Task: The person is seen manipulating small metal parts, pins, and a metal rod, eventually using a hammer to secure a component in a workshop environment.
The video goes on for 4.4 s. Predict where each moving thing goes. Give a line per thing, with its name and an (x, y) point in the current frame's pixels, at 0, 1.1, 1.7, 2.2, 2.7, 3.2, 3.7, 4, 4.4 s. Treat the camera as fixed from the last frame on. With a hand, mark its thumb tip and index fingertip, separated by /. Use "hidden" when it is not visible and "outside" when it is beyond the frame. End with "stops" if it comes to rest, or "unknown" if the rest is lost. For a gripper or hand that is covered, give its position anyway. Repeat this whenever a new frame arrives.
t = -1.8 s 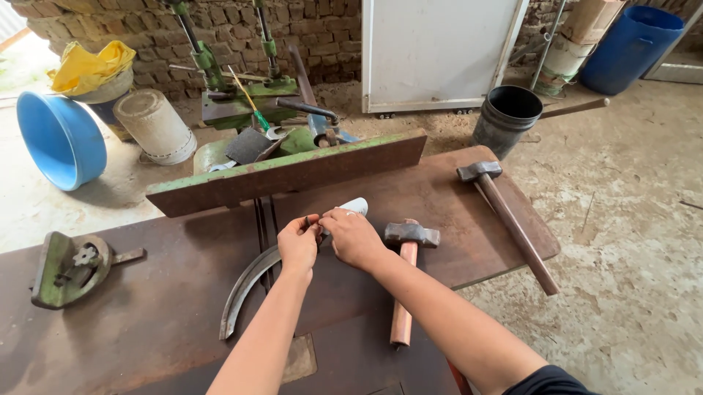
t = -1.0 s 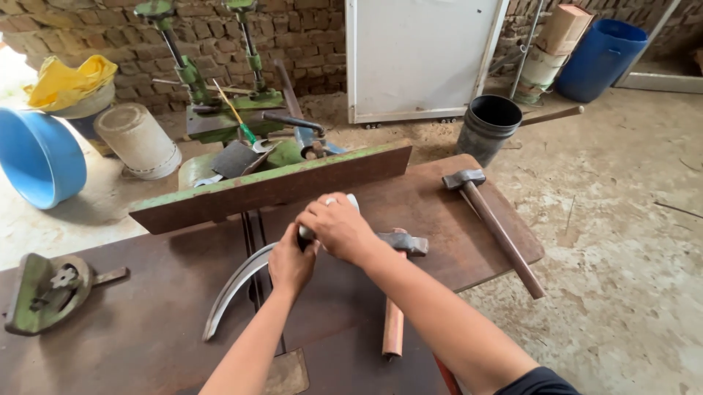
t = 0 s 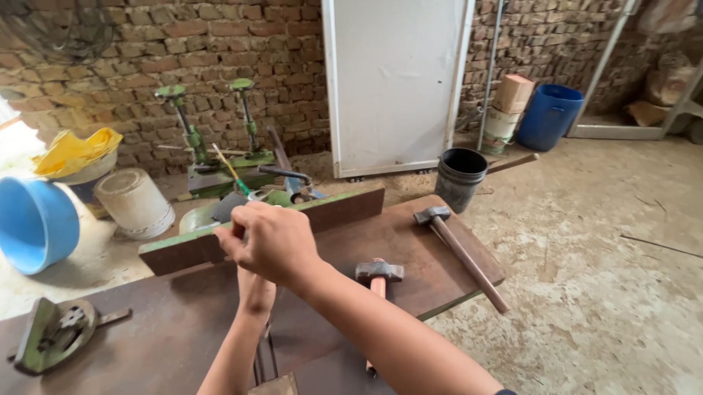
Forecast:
curved sickle with white pipe handle: (244, 237) (243, 230) (230, 92) (188, 21) (189, 15) (197, 24) (196, 30) (190, 40) (175, 56)
left hand: (278, 245)/(261, 221) (267, 240)/(274, 245) (257, 110)/(266, 116) (241, 47)/(244, 32) (235, 43)/(238, 25) (237, 47)/(243, 30) (238, 50)/(244, 34) (230, 59)/(237, 45) (214, 71)/(217, 55)
right hand: (216, 233)/(245, 239) (216, 246)/(225, 227) (172, 95)/(187, 71) (135, 28)/outside (143, 28)/outside (152, 31)/outside (157, 43)/outside (152, 57)/outside (141, 78)/outside

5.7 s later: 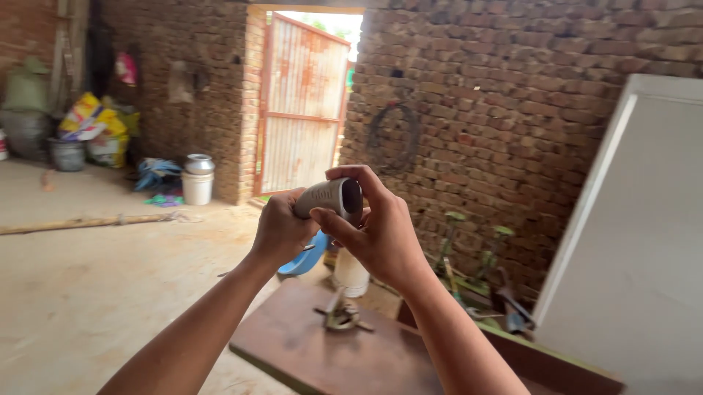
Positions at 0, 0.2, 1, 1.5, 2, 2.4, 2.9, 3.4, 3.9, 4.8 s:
curved sickle with white pipe handle: (323, 200) (239, 205) outside (19, 320) (33, 348) outside outside outside outside outside
left hand: (322, 216)/(325, 208) (249, 222)/(250, 215) (3, 271)/(9, 244) (65, 334)/(51, 328) (30, 377)/(32, 344) outside outside outside outside outside
right hand: (316, 213)/(332, 176) (216, 222)/(237, 182) outside outside (27, 376)/(22, 310) outside outside outside outside outside

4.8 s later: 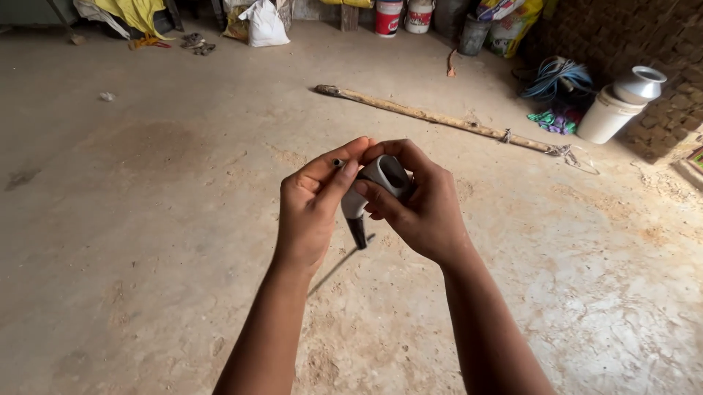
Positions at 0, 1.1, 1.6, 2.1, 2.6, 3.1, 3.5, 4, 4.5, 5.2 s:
curved sickle with white pipe handle: (355, 204) (342, 59) (292, 31) (272, 7) outside outside outside outside outside outside
short dark metal rod: (337, 166) (336, 47) (280, 15) (264, 10) outside outside outside outside outside outside
left hand: (352, 161)/(363, 142) (330, 47)/(332, 53) (278, 17)/(281, 15) (270, 12)/outside outside outside outside outside outside outside
right hand: (358, 184)/(368, 161) (339, 53)/(341, 39) (295, 25)/(298, 15) (271, 4)/outside outside outside outside outside outside outside

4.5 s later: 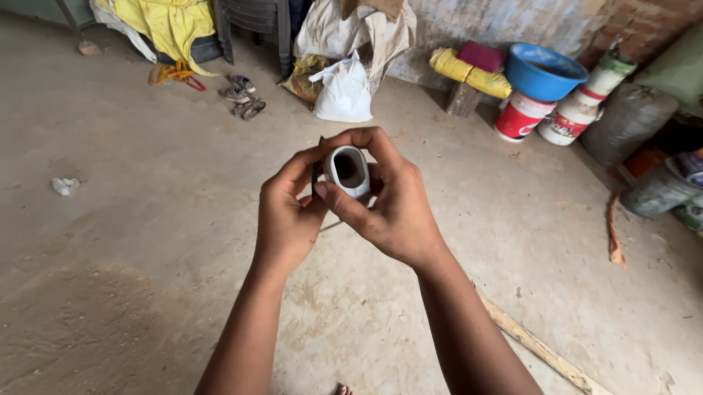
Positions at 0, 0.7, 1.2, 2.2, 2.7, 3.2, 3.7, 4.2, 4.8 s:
curved sickle with white pipe handle: (344, 178) (346, 79) (376, 51) (452, 85) (431, 75) (261, 18) (63, 14) (141, 14) outside
short dark metal rod: (315, 172) (318, 89) (343, 59) (404, 85) (389, 74) (226, 25) (30, 27) (118, 30) (296, 17)
left hand: (335, 183)/(333, 147) (329, 101)/(332, 73) (352, 74)/(359, 48) (414, 100)/(418, 71) (400, 91)/(404, 61) (248, 45)/(243, 5) (69, 49)/(47, 2) (141, 47)/(133, 12) (308, 24)/outside
right hand: (322, 188)/(333, 148) (340, 87)/(344, 58) (370, 65)/(378, 33) (441, 96)/(453, 65) (424, 86)/(429, 54) (255, 37)/outside (49, 29)/outside (140, 34)/outside outside

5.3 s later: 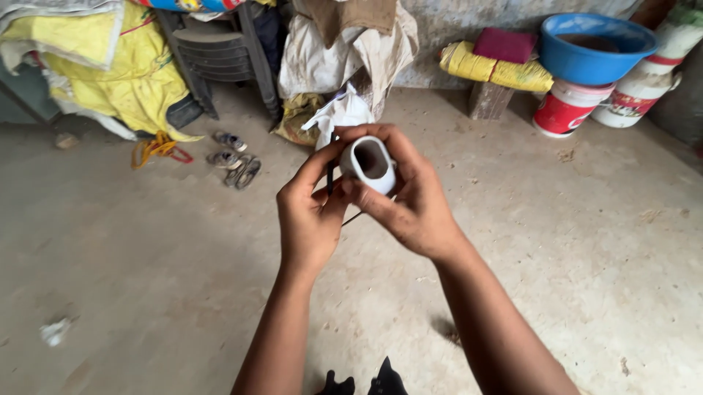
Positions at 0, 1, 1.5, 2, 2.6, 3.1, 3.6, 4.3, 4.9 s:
curved sickle with white pipe handle: (364, 168) (400, 40) (475, 8) outside outside outside outside outside outside
short dark metal rod: (331, 171) (385, 46) (451, 16) outside outside outside outside outside outside
left hand: (351, 179)/(343, 142) (395, 53)/(402, 34) (465, 19)/(468, 1) outside outside outside outside outside outside
right hand: (346, 189)/(346, 135) (386, 37)/(395, 13) (465, 0)/outside outside outside outside outside outside outside

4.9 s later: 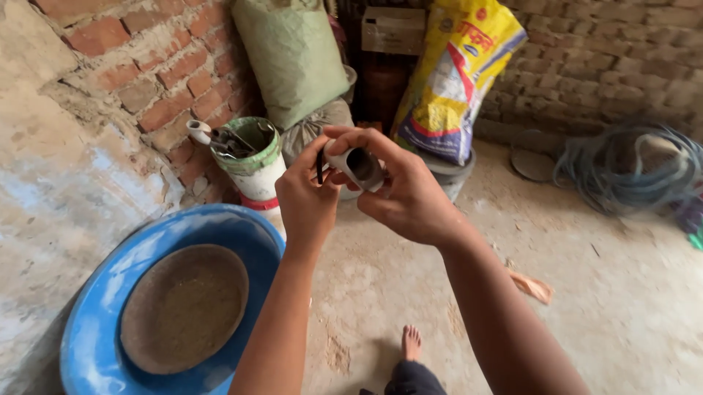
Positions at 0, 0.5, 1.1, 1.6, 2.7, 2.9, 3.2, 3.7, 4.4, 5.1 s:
curved sickle with white pipe handle: (347, 161) (349, 37) outside (207, 34) (220, 95) (224, 90) (239, 95) stops
short dark metal rod: (320, 166) (313, 89) (238, 59) (209, 102) hidden hidden hidden hidden hidden hidden
left hand: (338, 167)/(330, 133) (328, 89)/(318, 66) (252, 58)/(238, 41) (220, 96)/(208, 88) (220, 137)/(215, 131) (222, 130)/(205, 127) (225, 141)/(219, 138) (233, 127)/(231, 125) (234, 86)/(231, 87) (292, 48)/(294, 50)
right hand: (365, 196)/(337, 152) (360, 84)/(331, 49) (271, 41)/(239, 13) (217, 72)/(196, 59) (234, 131)/(216, 124) (238, 130)/(220, 120) (247, 131)/(227, 125) (241, 122)/(234, 118) (249, 82)/(237, 74) (315, 62)/(300, 44)

